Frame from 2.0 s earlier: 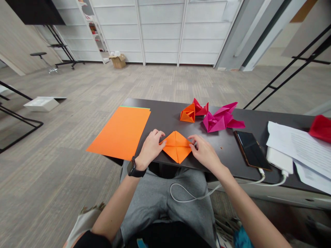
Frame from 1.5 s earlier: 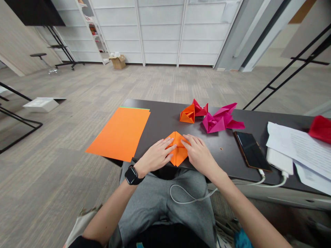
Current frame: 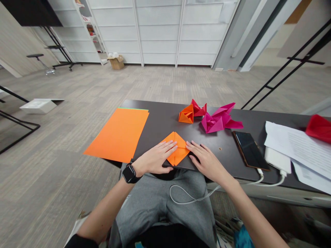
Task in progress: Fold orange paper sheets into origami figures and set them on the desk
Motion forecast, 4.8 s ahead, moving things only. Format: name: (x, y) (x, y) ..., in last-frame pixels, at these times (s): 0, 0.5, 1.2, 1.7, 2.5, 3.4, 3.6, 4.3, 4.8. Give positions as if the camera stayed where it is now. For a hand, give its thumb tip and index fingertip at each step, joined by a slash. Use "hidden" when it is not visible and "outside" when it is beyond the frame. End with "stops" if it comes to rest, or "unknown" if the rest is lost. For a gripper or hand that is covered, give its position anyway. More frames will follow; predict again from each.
left hand: (173, 170)/(179, 148) (168, 155)/(174, 150) (169, 173)/(175, 158) (172, 173)/(182, 163) (177, 141)/(176, 136) (166, 162)/(171, 152) (165, 162)/(168, 151) (163, 163)/(169, 151) (162, 164)/(167, 147)
right hand: (192, 156)/(184, 146) (189, 157)/(183, 153) (186, 175)/(177, 161) (188, 166)/(185, 153) (190, 145)/(189, 141) (188, 161)/(181, 151) (188, 160)/(181, 152) (177, 162)/(172, 149) unknown

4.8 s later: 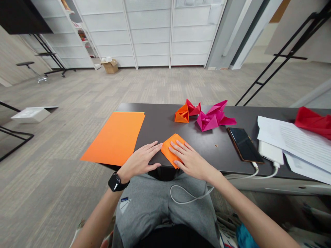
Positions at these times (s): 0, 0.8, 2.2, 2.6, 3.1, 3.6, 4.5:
partly folded orange origami paper: (174, 149) (173, 149) (172, 146) (173, 143) (173, 143) (171, 142) (169, 144)
left hand: (160, 165)/(164, 147) (161, 150)/(163, 147) (167, 153)/(168, 153) (168, 141)/(168, 143) (167, 138)/(169, 139) (167, 150)/(169, 143) (157, 149)/(161, 146)

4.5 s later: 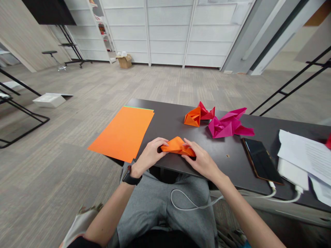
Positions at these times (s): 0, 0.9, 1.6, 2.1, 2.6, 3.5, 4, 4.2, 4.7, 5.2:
partly folded orange origami paper: (177, 147) (175, 150) (175, 144) (174, 143) (172, 143) (174, 143) (174, 142) (174, 144) (181, 144) (178, 145)
left hand: (164, 150)/(168, 148) (163, 158)/(164, 155) (163, 145)/(161, 151) (167, 144)/(169, 143) (165, 145)/(168, 145) (170, 158)/(176, 148) (171, 158)/(176, 150) (170, 157)/(173, 144) (167, 142)/(165, 142) (168, 141)/(163, 137)
right hand: (185, 155)/(181, 141) (185, 160)/(180, 156) (182, 143)/(178, 141) (183, 146)/(177, 141) (181, 147)/(175, 143) (179, 160)/(172, 147) (187, 157)/(181, 144) (185, 153)/(182, 148) (195, 145)/(194, 144) (190, 144)/(191, 139)

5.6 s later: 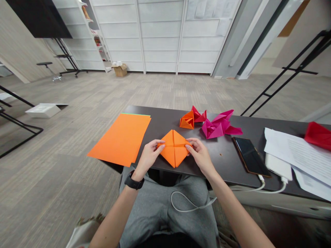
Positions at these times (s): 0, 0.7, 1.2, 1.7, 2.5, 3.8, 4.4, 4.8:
left hand: (166, 146)/(165, 143) (161, 139)/(160, 139) (162, 141)/(161, 140) (161, 141)/(163, 140) (165, 161)/(170, 159) (168, 146)/(168, 146) (174, 163)/(175, 151) (167, 160)/(168, 149)
right hand: (185, 145)/(186, 141) (188, 144)/(189, 143) (190, 143)/(193, 140) (197, 146)/(192, 145) (189, 166)/(183, 162) (187, 151)/(178, 151) (181, 160)/(174, 150) (178, 163)/(174, 150)

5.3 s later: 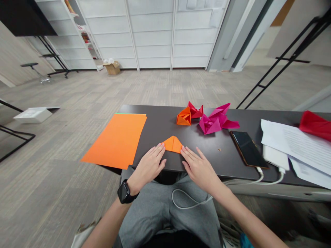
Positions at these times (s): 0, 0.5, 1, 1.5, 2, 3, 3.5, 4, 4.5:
left hand: (165, 159)/(167, 149) (161, 160)/(166, 150) (165, 152)/(157, 141) (176, 145)/(178, 144) (175, 144)/(174, 139) (170, 144)/(171, 140) (163, 146)/(167, 141) (168, 148)/(172, 144) (169, 146)/(171, 142)
right hand: (185, 161)/(178, 151) (188, 158)/(180, 153) (181, 151)/(177, 149) (178, 147)/(175, 146) (176, 148)/(172, 143) (181, 146)/(177, 141) (184, 145)/(180, 140) (180, 148)/(176, 143) (181, 145)/(177, 138)

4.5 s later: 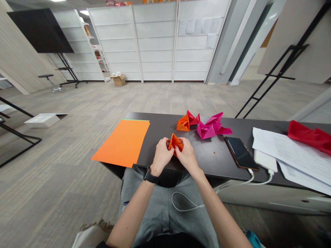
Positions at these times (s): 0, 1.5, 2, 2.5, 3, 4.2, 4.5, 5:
partly folded orange origami paper: (175, 145) (175, 156) (176, 154) (175, 154) (174, 154) (179, 153) (181, 153) (176, 152)
left hand: (170, 147)/(172, 144) (166, 158)/(175, 156) (166, 160)/(178, 155) (168, 164)/(175, 158) (168, 164)/(175, 161) (173, 152)/(173, 147) (174, 151)/(174, 147) (173, 160)/(170, 139)
right hand: (180, 147)/(177, 140) (185, 157)/(175, 154) (188, 160)/(175, 152) (188, 160)/(174, 153) (187, 160)/(174, 156) (184, 150)/(184, 150) (185, 148)/(184, 143) (184, 160)/(182, 152)

